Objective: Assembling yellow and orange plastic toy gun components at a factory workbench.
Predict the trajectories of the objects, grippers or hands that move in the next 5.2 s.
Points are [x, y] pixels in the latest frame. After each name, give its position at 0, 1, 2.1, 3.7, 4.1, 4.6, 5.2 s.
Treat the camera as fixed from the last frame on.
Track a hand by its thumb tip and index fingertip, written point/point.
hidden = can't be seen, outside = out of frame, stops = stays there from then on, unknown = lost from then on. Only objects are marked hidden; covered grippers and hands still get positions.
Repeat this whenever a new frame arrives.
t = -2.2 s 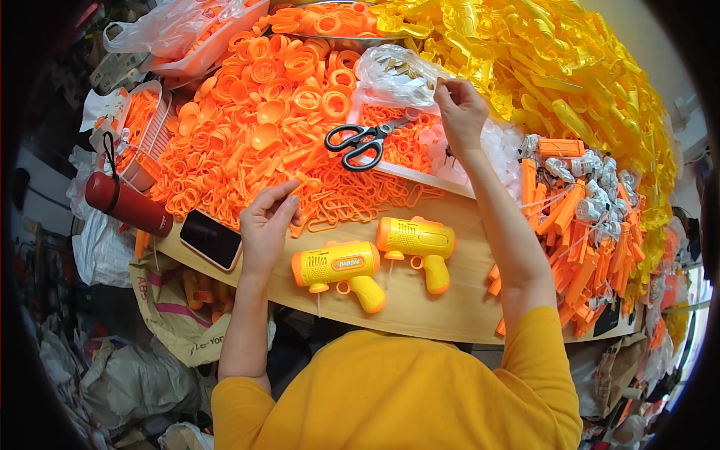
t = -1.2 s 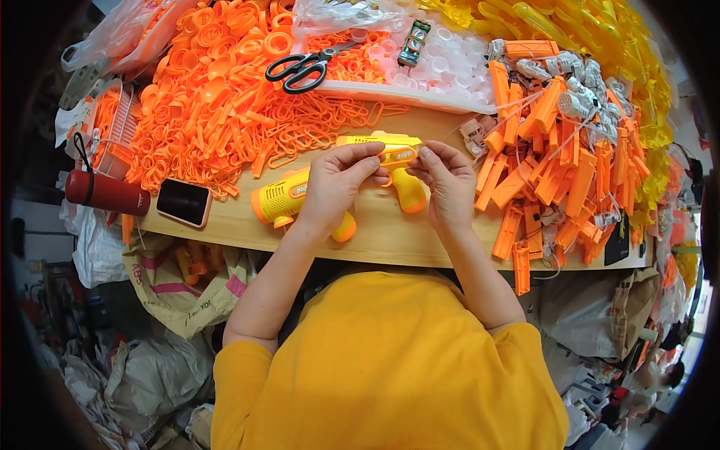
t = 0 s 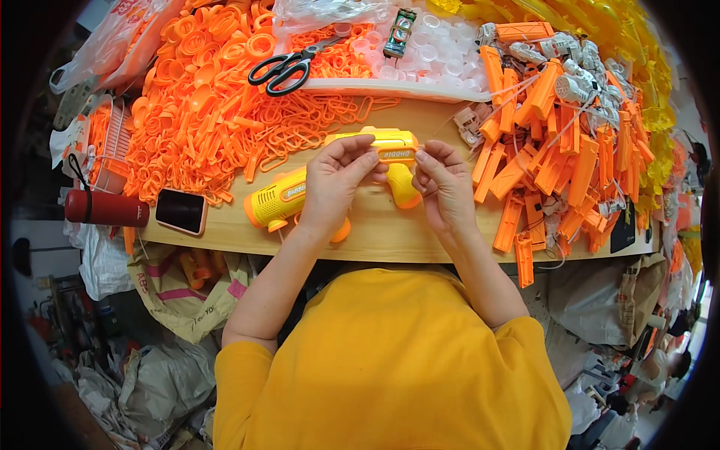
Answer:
yellow and orange toy bubble gun: [288, 198] [288, 198] [288, 198] [304, 202] [312, 200] stops
yellow and orange toy bubble gun: [385, 152] [390, 156] [384, 153] [396, 185] stops
small Bubble logo plate: hidden hidden hidden hidden hidden [349, 3] [366, 68]
left hand: [375, 154]/[377, 142] [385, 151]/[388, 140] [366, 167]/[380, 131] [292, 230]/[292, 197] [278, 202]/[279, 173] [281, 143]/[277, 136] [259, 126]/[257, 119]
right hand: [423, 156]/[426, 145] [399, 157]/[404, 129] [401, 140]/[411, 129] [364, 26]/[369, 20] [346, 6]/[360, 1] outside [382, 71]/[382, 63]

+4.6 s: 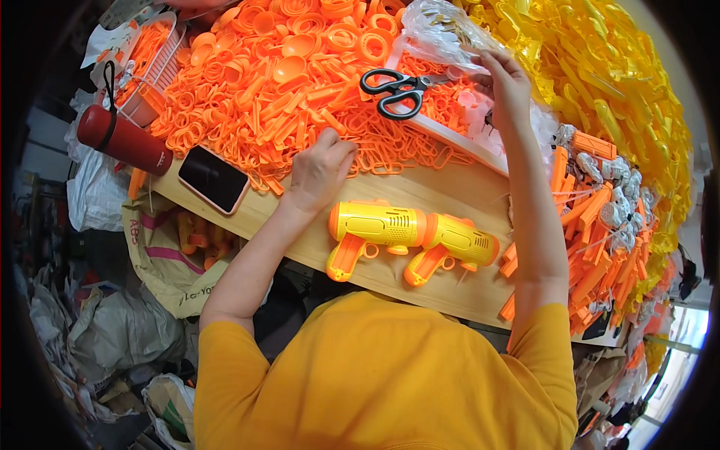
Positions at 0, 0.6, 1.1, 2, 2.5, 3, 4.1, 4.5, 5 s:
small Bubble logo plate: [471, 51] [468, 126] [468, 166] [498, 177] [502, 181] [502, 179] [480, 213] [441, 236] [416, 233]
white tissue pack: [110, 47] [110, 47] [110, 47] [118, 47] [127, 43] [119, 46] [112, 57] stops
left hand: [352, 155]/[352, 146] [341, 129]/[342, 121] [348, 141]/[352, 132] [120, 35]/[112, 45] [121, 32]/[115, 42] [108, 35]/[105, 41] [238, 35]/[249, 23] [339, 159]/[343, 144] [338, 138]/[339, 130]
right hand: [486, 54]/[482, 52] [482, 136]/[483, 127] [485, 175]/[481, 171] [512, 187]/[509, 186] [514, 192]/[512, 190] [516, 193]/[514, 190] [495, 226]/[495, 216] [456, 244]/[453, 230] [434, 236]/[430, 222]

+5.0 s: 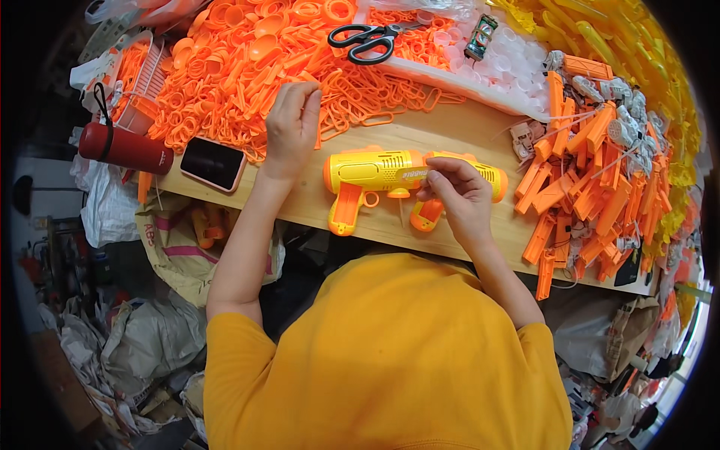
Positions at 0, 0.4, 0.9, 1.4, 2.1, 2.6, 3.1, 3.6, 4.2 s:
yellow and orange toy bubble gun: [369, 175] [369, 175] [369, 175] [369, 175] [369, 175] [362, 173] [361, 176] [359, 174] [197, 247]
orange oval plastic frame: hidden [390, 166] [402, 175] [403, 173] [389, 173] [360, 170] [361, 170] [361, 169] [192, 239]
small Bubble logo plate: [414, 174] [412, 166] [406, 175] [403, 173] [389, 173] [360, 170] [361, 170] [361, 169] [192, 239]
left hand: [319, 95]/[318, 87] [371, 164]/[384, 152] [379, 171]/[390, 160] [381, 174]/[390, 163] [387, 179]/[397, 173] [352, 180]/[355, 163] [346, 175]/[349, 157] [346, 172]/[345, 153] [180, 243]/[176, 230]
right hand: [433, 174]/[427, 161] [431, 171]/[425, 156] [424, 175]/[418, 160] [425, 178]/[417, 159] [410, 197]/[421, 182] [394, 180]/[385, 155] [398, 190]/[375, 167] [398, 189]/[375, 168] [470, 192]/[471, 162]

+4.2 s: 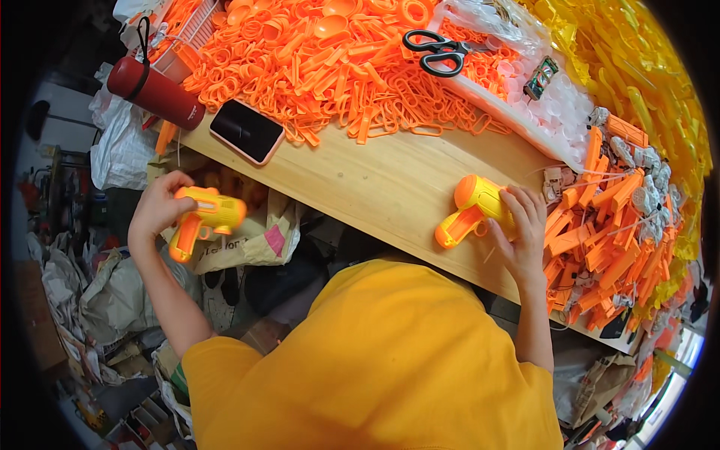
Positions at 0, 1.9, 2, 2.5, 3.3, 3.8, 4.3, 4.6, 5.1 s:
yellow and orange toy bubble gun: [486, 205] [445, 192] [445, 192] [445, 192] [445, 192] [445, 192] [445, 192] [445, 192] [449, 187]
orange oval plastic frame: hidden hidden hidden hidden [468, 156] [469, 174] [469, 177] [468, 181] [446, 182]
small Bubble logo plate: hidden hidden hidden [505, 12] [476, 157] [469, 174] [469, 177] [468, 181] [446, 182]
left hand: [191, 207]/[189, 191] [382, 121]/[384, 113] [382, 122]/[384, 114] [380, 117]/[380, 111] [443, 149]/[451, 139] [447, 164]/[453, 155] [445, 169]/[452, 162] [447, 175]/[453, 166] [431, 186]/[440, 172]
right hand: [496, 220]/[505, 193] [502, 10]/[504, 11] [503, 10]/[504, 10] [510, 14]/[510, 9] [493, 165]/[492, 148] [492, 184]/[486, 162] [495, 184]/[492, 173] [493, 185]/[494, 179] [474, 186]/[484, 173]

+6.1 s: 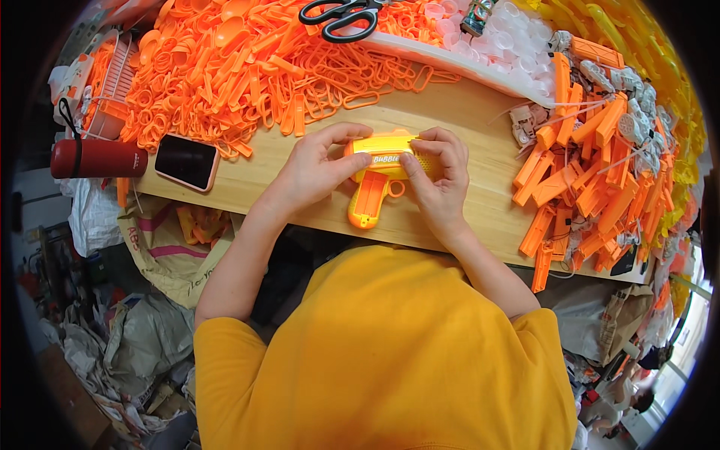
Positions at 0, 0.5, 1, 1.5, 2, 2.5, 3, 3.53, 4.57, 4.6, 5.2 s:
yellow and orange toy bubble gun: [388, 160] [388, 159] [387, 160] [302, 101] [141, 196] [161, 222] hidden hidden hidden hidden hidden
yellow toy gun half shell: hidden hidden hidden hidden hidden hidden hidden hidden outside outside [433, 146]
yellow toy gun half shell: hidden hidden hidden hidden hidden hidden hidden hidden outside outside [470, 141]
left hand: [367, 154]/[369, 129] [372, 151]/[370, 133] [378, 161]/[371, 134] [284, 122]/[329, 123] [151, 204]/[156, 181] [151, 234]/[167, 196] outside outside outside outside [387, 173]/[379, 129]
right hand: [404, 158]/[416, 148] [405, 154]/[417, 144] [406, 155]/[417, 145] [543, 125]/[506, 102] [485, 134]/[476, 139] [484, 134]/[478, 139] [522, 38]/[520, 40] [531, 19]/[524, 14] outside outside [462, 155]/[476, 137]

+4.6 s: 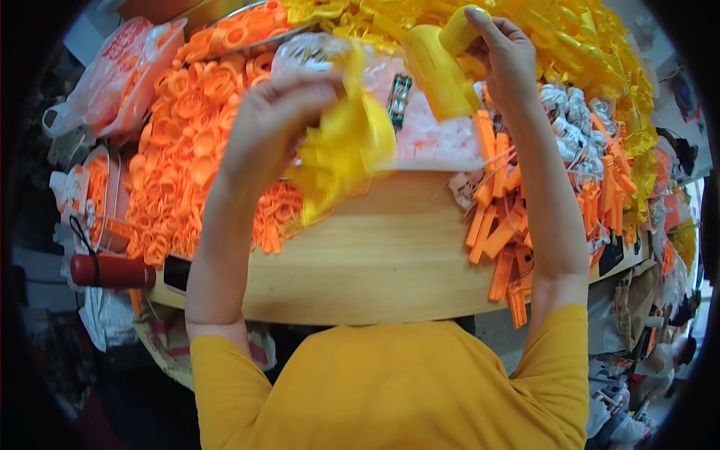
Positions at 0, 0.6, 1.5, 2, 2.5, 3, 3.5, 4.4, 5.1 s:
yellow toy gun half shell: [343, 141] [359, 239] [355, 251] stops
yellow toy gun half shell: [442, 65] [416, 221] [440, 240] stops
white motor wired to orange battery holder: hidden hidden [548, 132] [590, 113] [542, 64] [492, 50] [423, 81] [423, 101] [431, 177]
white motor wired to orange battery holder: hidden hidden hidden hidden hidden [518, 112] [422, 142] [427, 146] [420, 138]
left hand: [318, 86]/[331, 76] [351, 272]/[336, 239] [428, 223]/[439, 207] [535, 160]/[531, 143] [545, 103]/[528, 85] [478, 51]/[473, 41] [400, 89]/[394, 77] [383, 91]/[391, 86] [410, 224]/[406, 227]
right hand: [471, 16]/[472, 24] [413, 236]/[420, 219] [555, 139]/[561, 114] [612, 88]/[608, 79] [545, 38]/[556, 32] [529, 31]/[523, 42] [441, 79]/[452, 69] [443, 119]/[439, 98] [426, 157]/[437, 145]

